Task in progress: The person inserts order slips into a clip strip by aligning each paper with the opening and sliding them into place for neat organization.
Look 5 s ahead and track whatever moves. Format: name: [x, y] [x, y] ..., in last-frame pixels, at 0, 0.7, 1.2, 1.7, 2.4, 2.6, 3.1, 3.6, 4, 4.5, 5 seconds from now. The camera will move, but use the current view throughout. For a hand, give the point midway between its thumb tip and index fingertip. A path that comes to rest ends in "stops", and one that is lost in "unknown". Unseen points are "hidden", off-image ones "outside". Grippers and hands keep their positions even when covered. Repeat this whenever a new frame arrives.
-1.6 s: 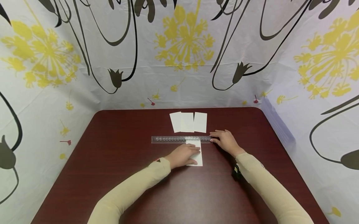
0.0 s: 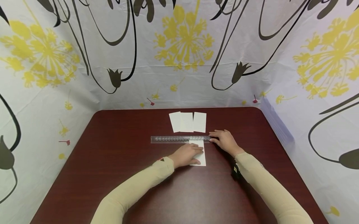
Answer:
white paper order slip: [197, 152] [199, 152] [199, 152] [199, 152] [201, 152] stops

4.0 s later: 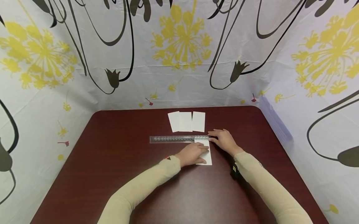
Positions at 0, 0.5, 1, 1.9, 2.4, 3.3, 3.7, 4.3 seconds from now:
left hand: [211, 157] [211, 157] [208, 144] [189, 128] [185, 122] stops

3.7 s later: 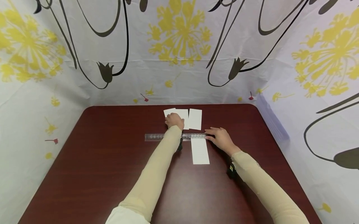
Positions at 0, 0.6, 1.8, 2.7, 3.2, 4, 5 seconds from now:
white paper order slip: [182, 119] [182, 119] [182, 118] [182, 119] [181, 118] [180, 115] [170, 116]
left hand: [182, 118] [180, 118] [180, 118] [177, 118] [176, 119] [175, 117] [166, 119]

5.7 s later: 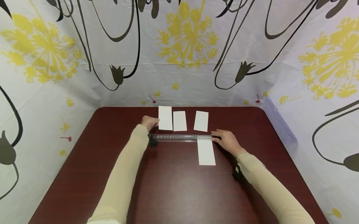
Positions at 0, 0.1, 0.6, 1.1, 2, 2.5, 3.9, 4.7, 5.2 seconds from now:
white paper order slip: [165, 118] [164, 118] [159, 121] [155, 122] [146, 129] [141, 135] [140, 145] [143, 147] [144, 148]
left hand: [161, 120] [160, 121] [156, 124] [153, 125] [142, 132] [137, 137] [136, 147] [139, 149] [141, 149]

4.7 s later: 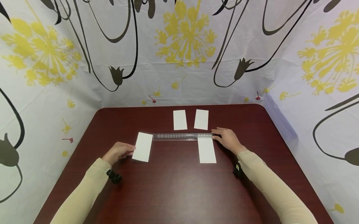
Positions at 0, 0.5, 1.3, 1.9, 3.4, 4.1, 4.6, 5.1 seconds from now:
white paper order slip: [143, 147] [145, 147] [148, 148] [150, 149] [152, 150] stops
left hand: [139, 148] [141, 149] [143, 149] [145, 150] [159, 152] [160, 155] stops

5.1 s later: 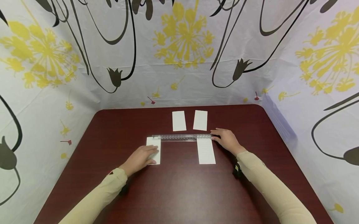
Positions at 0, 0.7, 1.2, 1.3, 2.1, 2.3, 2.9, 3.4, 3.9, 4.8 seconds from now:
white paper order slip: [153, 151] [155, 151] [156, 151] [157, 150] [159, 151] [159, 151] [161, 151] [161, 151] [162, 151] [165, 151]
left hand: [160, 156] [162, 156] [163, 156] [163, 156] [166, 156] [166, 156] [167, 156] [168, 156] [169, 156] [171, 156]

